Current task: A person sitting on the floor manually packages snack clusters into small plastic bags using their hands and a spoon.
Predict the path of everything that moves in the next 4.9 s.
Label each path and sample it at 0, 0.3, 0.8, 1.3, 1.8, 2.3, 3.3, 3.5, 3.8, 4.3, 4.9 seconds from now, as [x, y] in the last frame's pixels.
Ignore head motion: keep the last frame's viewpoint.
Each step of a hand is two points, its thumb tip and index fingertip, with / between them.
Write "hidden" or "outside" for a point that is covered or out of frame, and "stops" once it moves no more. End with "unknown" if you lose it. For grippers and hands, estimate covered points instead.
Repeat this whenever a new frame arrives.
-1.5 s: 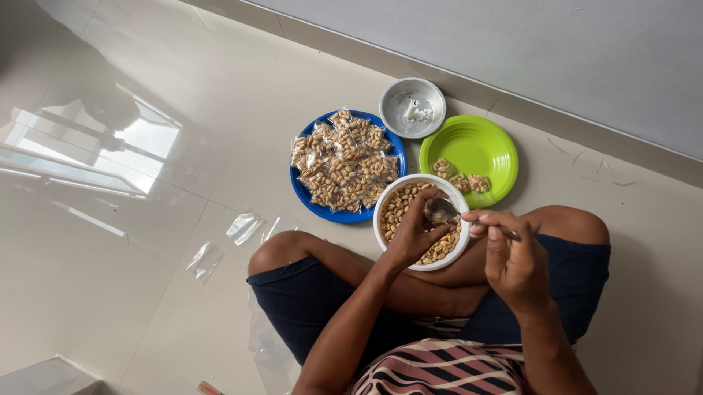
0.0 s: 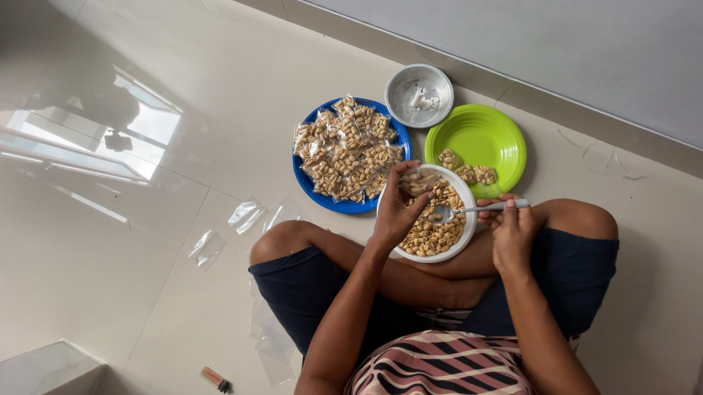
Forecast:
metal spoon: [479, 208] [519, 198] [504, 194] [527, 199] [466, 210] [495, 203] [511, 193] [533, 191] [558, 188] [467, 227] [469, 237]
small clear plastic bag of peanuts: [417, 184] [427, 188] [441, 202] [441, 197] [429, 179] [430, 180] [445, 194] [451, 196] [443, 188] [434, 183] [447, 204]
left hand: [434, 194]/[417, 161] [436, 202]/[425, 173] [450, 218]/[446, 185] [435, 214]/[443, 179] [428, 192]/[420, 166] [420, 184]/[420, 165] [434, 198]/[438, 179] [439, 200]/[443, 180] [429, 193]/[433, 177] [428, 190]/[422, 178] [462, 216]/[459, 198]
right hand: [514, 202]/[506, 197] [566, 193]/[560, 189] [528, 203]/[524, 195] [572, 208]/[573, 196] [494, 199]/[484, 195] [532, 195]/[526, 188] [535, 196]/[535, 188] [567, 186]/[569, 179] [612, 196]/[610, 191] [487, 234]/[482, 234] [455, 201]/[455, 199]

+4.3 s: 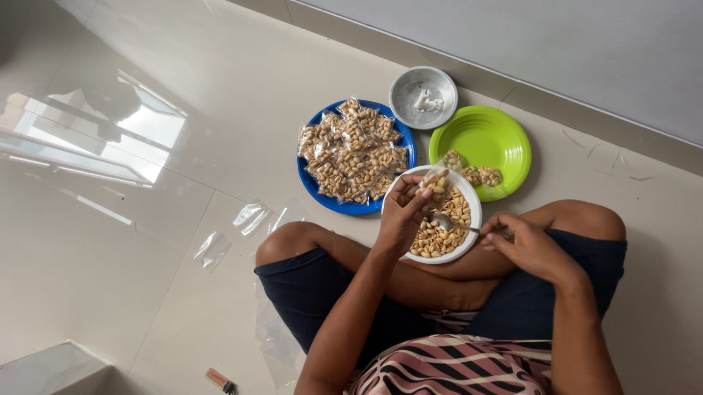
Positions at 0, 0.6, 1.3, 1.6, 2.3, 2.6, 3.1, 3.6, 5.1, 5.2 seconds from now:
small clear plastic bag of peanuts: [434, 184] [448, 205] [451, 207] [447, 214] [441, 217] [443, 214] [441, 221] [443, 222] [448, 216] [446, 217]
left hand: [428, 191]/[422, 180] [462, 217]/[459, 199] [465, 222]/[459, 212] [450, 208]/[444, 204] [444, 202]/[439, 205] [443, 198]/[440, 199] [456, 206]/[448, 204] [453, 210]/[447, 209] [453, 208]/[433, 177] [451, 213]/[442, 196]
right hand: [487, 235]/[483, 235] [455, 202]/[456, 200] [455, 205]/[457, 203] [450, 206]/[451, 205] [443, 214]/[444, 207] [441, 218]/[437, 214] [429, 234]/[426, 237] [425, 241]/[426, 238] [431, 227]/[427, 207] [431, 230]/[427, 223]

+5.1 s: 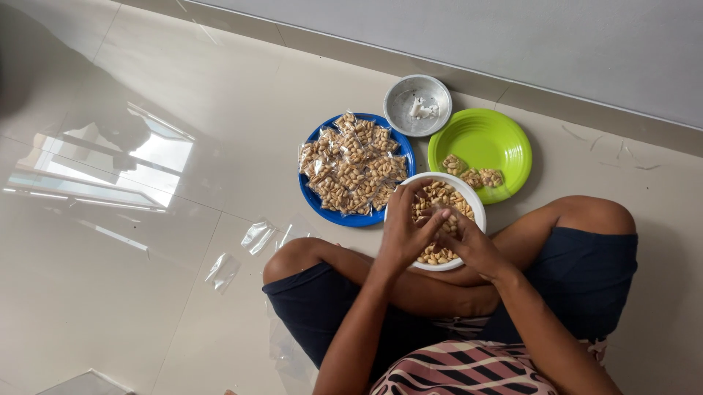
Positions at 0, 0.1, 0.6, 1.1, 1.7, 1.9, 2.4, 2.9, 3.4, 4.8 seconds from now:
left hand: [451, 214]/[429, 183] [449, 218]/[440, 202] [445, 211]/[441, 208] [448, 216]/[442, 214] [457, 217]/[451, 216] [452, 209]/[446, 207] stops
right hand: [432, 233]/[427, 213] [432, 236]/[427, 229] [434, 238]/[430, 240] [452, 218]/[446, 202] [456, 213]/[454, 212] [443, 226]/[435, 215] [431, 237]/[430, 230] [453, 216]/[450, 205] [451, 215]/[451, 210] [438, 242]/[430, 243]

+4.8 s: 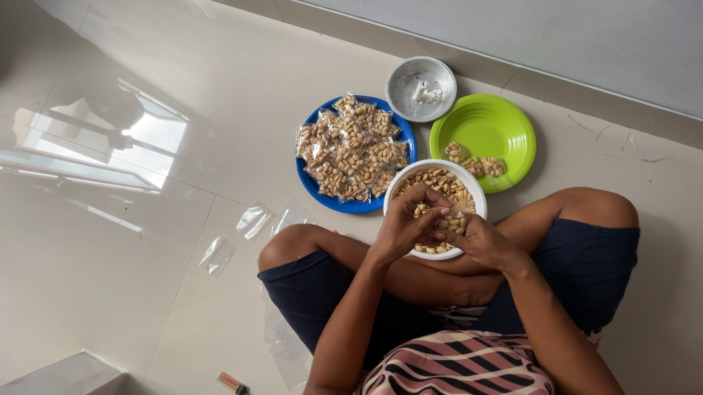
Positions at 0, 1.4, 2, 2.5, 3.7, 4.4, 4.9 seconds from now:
small clear plastic bag of peanuts: [450, 219] [453, 219] [451, 221] [451, 222] [446, 202] [448, 195] [487, 141]
left hand: [446, 211]/[445, 205] [457, 212]/[451, 205] [454, 214]/[449, 206] [456, 218]/[450, 208] [450, 191]/[446, 184] [466, 210]/[456, 202] [431, 178]/[421, 153]
right hand: [438, 237]/[431, 237] [442, 224]/[432, 221] [442, 234]/[433, 232] [440, 239]/[434, 234] [452, 192]/[453, 192] [458, 188]/[459, 187] [509, 136]/[514, 134]

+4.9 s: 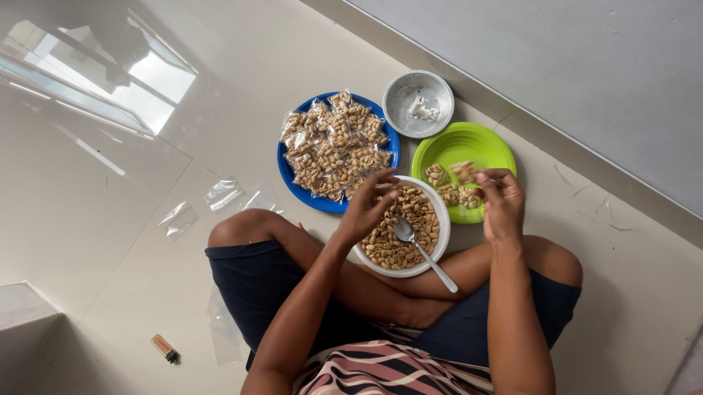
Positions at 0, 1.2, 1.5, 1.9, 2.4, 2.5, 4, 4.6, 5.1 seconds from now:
small clear plastic bag of peanuts: [465, 172] [447, 178] stops
small clear plastic bag: hidden hidden hidden hidden hidden hidden [398, 194] [394, 202] [377, 216]
left hand: [398, 195]/[396, 169] [329, 170]/[327, 148] [192, 190]/[192, 179] [227, 244]/[231, 240] [215, 246]/[211, 243] [204, 242]/[202, 241] [387, 206]/[377, 204] [392, 210]/[381, 208] [387, 225]/[394, 199]
right hand: [480, 174]/[485, 173] [449, 172]/[451, 162] [458, 169]/[460, 159] [472, 169]/[472, 160] [477, 170]/[477, 161] [478, 170]/[478, 161] [413, 200]/[417, 191] [404, 211]/[404, 198] [377, 227]/[371, 222]

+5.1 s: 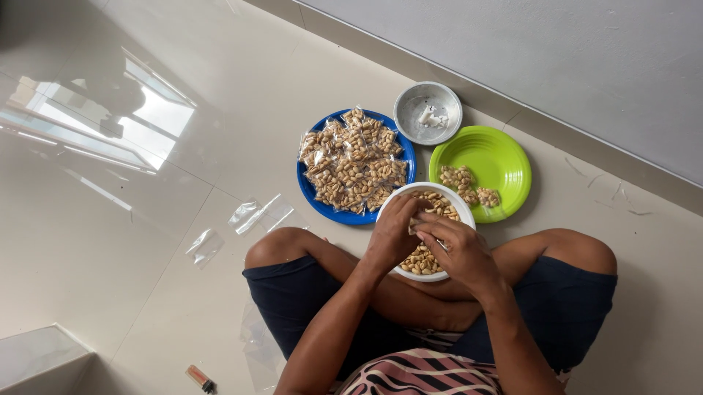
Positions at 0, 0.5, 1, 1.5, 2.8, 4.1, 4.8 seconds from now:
metal spoon: [443, 245] [443, 245] [453, 255] [460, 230] [510, 218] [491, 232] [509, 234]
small clear plastic bag: [417, 224] [419, 223] [412, 215] [407, 214] [412, 215] [435, 229] [437, 228]
left hand: [426, 232]/[433, 205] [434, 230]/[427, 209] [437, 219]/[421, 204] [435, 217]/[417, 201] [435, 217]/[419, 201] [442, 243]/[450, 209] [449, 246]/[449, 226]
right hand: [421, 234]/[413, 230] [419, 239]/[415, 221] [458, 270]/[469, 261] [473, 216]/[468, 220] [550, 203]/[532, 210] [507, 232]/[499, 228] [526, 233]/[518, 231]

